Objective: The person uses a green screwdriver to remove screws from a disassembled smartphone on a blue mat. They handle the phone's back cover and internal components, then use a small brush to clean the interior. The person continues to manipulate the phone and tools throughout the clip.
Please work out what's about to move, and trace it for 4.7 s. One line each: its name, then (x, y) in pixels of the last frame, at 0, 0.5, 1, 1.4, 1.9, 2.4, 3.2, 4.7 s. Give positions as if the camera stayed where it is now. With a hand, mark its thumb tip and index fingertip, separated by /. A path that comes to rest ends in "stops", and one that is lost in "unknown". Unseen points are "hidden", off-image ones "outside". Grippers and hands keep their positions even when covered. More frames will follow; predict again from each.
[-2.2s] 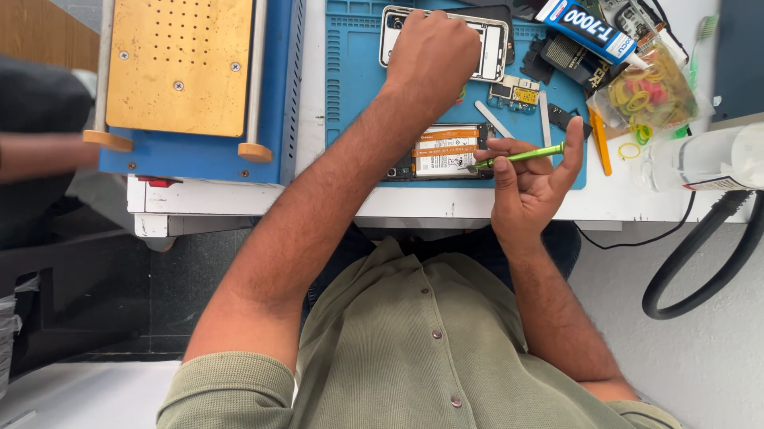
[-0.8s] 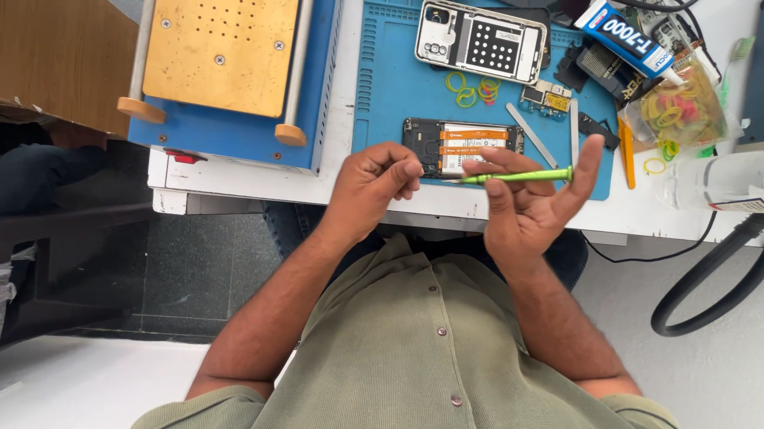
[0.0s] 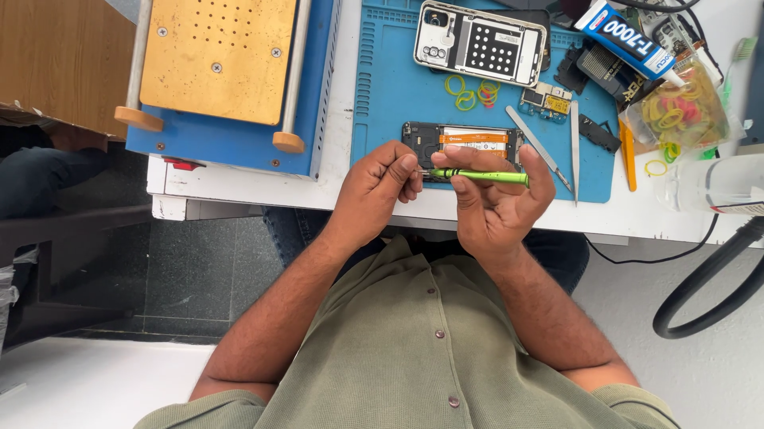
green screwdriver: (477, 175) (478, 178) (477, 175) (478, 168) (474, 163) (439, 177) (423, 159) hidden
left hand: (410, 156)/(416, 179) (412, 159)/(417, 181) (408, 157)/(413, 180) (408, 158)/(413, 181) (401, 186)/(403, 153) (411, 187)/(400, 149) (399, 181)/(401, 149) (399, 175)/(405, 147)
right hand: (459, 179)/(526, 148) (456, 182)/(524, 148) (457, 179)/(524, 149) (459, 173)/(519, 137) (459, 169)/(506, 128) (427, 179)/(428, 154) (407, 168)/(413, 128) (416, 166)/(414, 129)

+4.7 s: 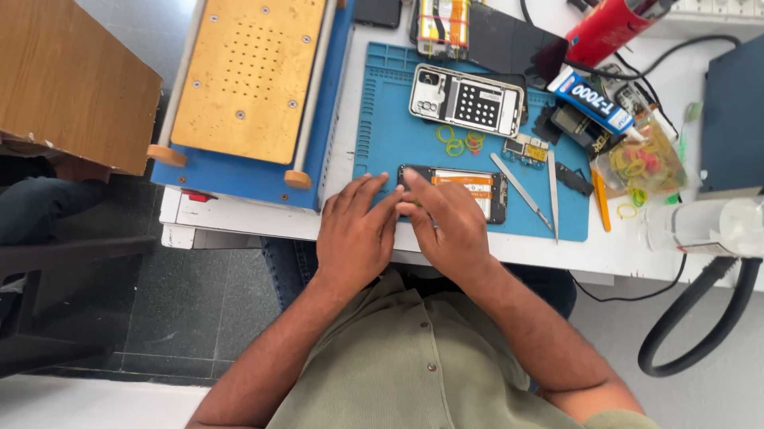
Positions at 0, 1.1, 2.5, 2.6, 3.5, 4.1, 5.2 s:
green screwdriver: hidden (469, 197) (537, 202) stops
left hand: (392, 213)/(398, 189) (394, 217)/(399, 191) (441, 78)/(444, 66) (424, 81)/(414, 69) (422, 85)/(417, 84) (424, 85)/(414, 72) (488, 125)/(488, 130)
right hand: (407, 205)/(407, 173) (444, 202)/(488, 161) (515, 203)/(579, 171) stops

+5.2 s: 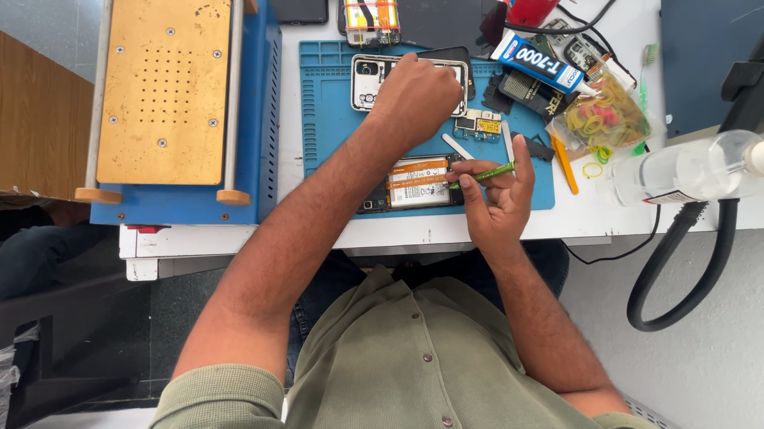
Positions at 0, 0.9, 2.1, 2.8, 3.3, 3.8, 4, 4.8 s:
green screwdriver: (483, 175) (485, 188) (441, 198) (441, 195) (451, 188) (437, 169) (431, 162) (417, 162)
left hand: (432, 103)/(434, 108) (391, 206)/(391, 207) (382, 194)/(386, 207) (385, 195)/(387, 207) (398, 226)/(382, 180) (369, 223)/(327, 161) (368, 220)/(329, 163) (366, 216)/(331, 164)
right hand: (466, 180)/(517, 138) (468, 189)/(522, 160) (425, 200)/(465, 177) (424, 198)/(466, 168) (432, 192)/(479, 153) (425, 171)/(460, 136) (418, 163)/(447, 131) (409, 163)/(429, 134)

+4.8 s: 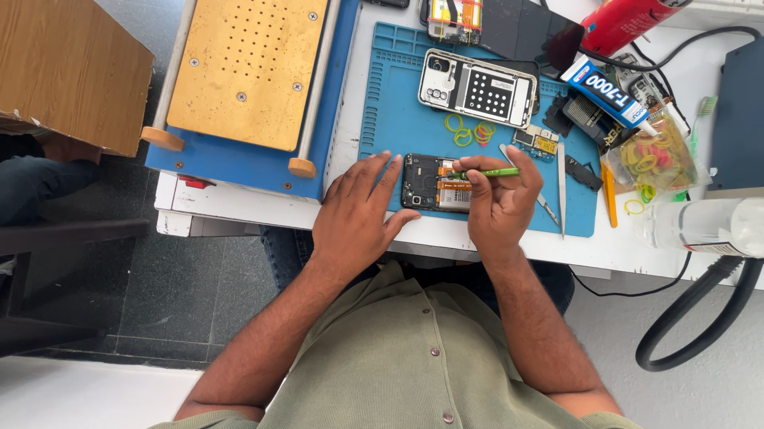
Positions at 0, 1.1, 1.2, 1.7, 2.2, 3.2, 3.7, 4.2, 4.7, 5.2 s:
green screwdriver: (485, 174) (461, 162) (463, 156) (466, 157) (488, 189) (445, 200) (452, 202) (450, 208) (456, 206) (463, 211)
left hand: (417, 217)/(395, 159) (414, 218)/(404, 173) (414, 218)/(403, 174) (414, 219)/(404, 176) (415, 218)/(403, 176) (414, 216)/(404, 177) (414, 217)/(403, 177) (413, 219)/(403, 180) (411, 220)/(401, 183) (412, 223)/(402, 187)
right hand: (474, 174)/(506, 149) (443, 172)/(470, 124) (451, 165)/(477, 121) (452, 170)/(489, 120) (472, 195)/(535, 159) (451, 203)/(449, 177) (441, 209)/(450, 174) (438, 215)/(451, 182) (450, 204)/(466, 174) (451, 209)/(474, 177)

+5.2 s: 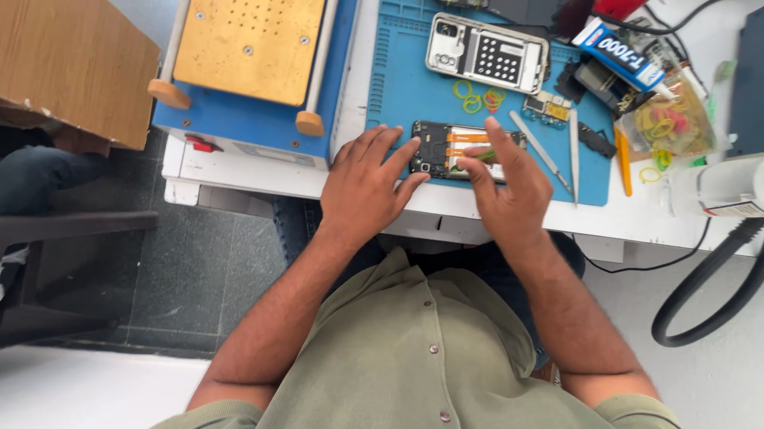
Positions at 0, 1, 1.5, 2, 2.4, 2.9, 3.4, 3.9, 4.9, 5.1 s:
green screwdriver: (477, 157) (473, 154) (524, 174) (579, 196) (626, 215) (530, 128) (538, 152) stops
opened smartphone with exposed battery: (467, 153) (464, 156) (468, 156) (468, 156) (468, 156) (468, 156) (471, 149) (473, 151) (430, 82) (428, 116)
left hand: (424, 179)/(414, 141) (425, 184)/(414, 145) (430, 184)/(420, 148) (427, 184)/(418, 151) (415, 186)/(408, 158) (423, 176)/(413, 150) (248, 188)/(235, 193) (454, 149)/(446, 112) (427, 50)/(444, 22) (430, 88)/(441, 60)

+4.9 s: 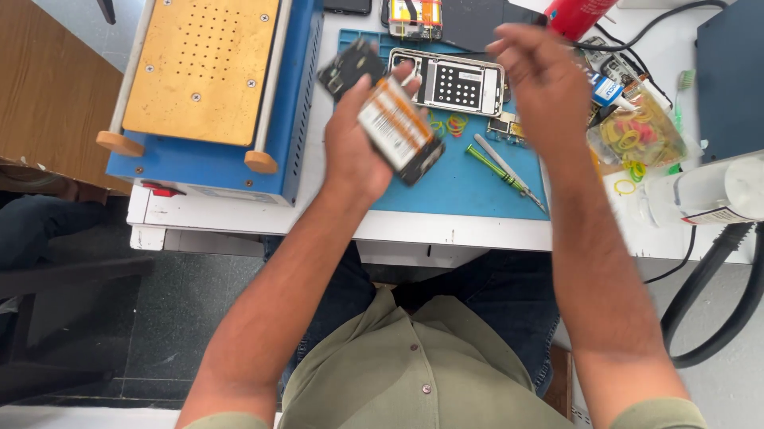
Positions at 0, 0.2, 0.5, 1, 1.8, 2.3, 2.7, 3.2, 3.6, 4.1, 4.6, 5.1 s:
green screwdriver: (501, 173) (501, 173) (501, 173) (501, 173) (501, 173) (501, 173) (501, 173) (501, 173) (501, 173) (501, 173) (543, 147) (541, 152)
opened smartphone with exposed battery: (382, 113) (384, 146) (400, 155) (408, 162) (393, 183) (414, 182) (420, 180) (422, 177) (421, 177) stops
metal scalpel: (504, 164) (504, 164) (504, 164) (504, 164) (504, 164) (504, 164) (504, 164) (504, 164) (504, 164) (504, 164) (495, 158) (497, 145)
left hand: (368, 82)/(385, 55) (376, 119)/(388, 91) (401, 142)/(410, 117) (412, 153)/(420, 126) (400, 157)/(388, 115) (443, 183)/(476, 132) (446, 191)/(474, 137) (459, 198)/(469, 129) (435, 212)/(425, 149) (425, 209)/(414, 151) stops
right hand: (497, 62)/(498, 32) (488, 59)/(488, 49) (447, 99)/(448, 91) (447, 94)/(452, 91) (456, 162)/(451, 155) (476, 152)/(470, 139) (482, 151)/(476, 137) (476, 145)/(472, 136) (462, 143)/(460, 135) (508, 128)/(506, 126) (525, 158)/(533, 146) (529, 153)/(533, 150)

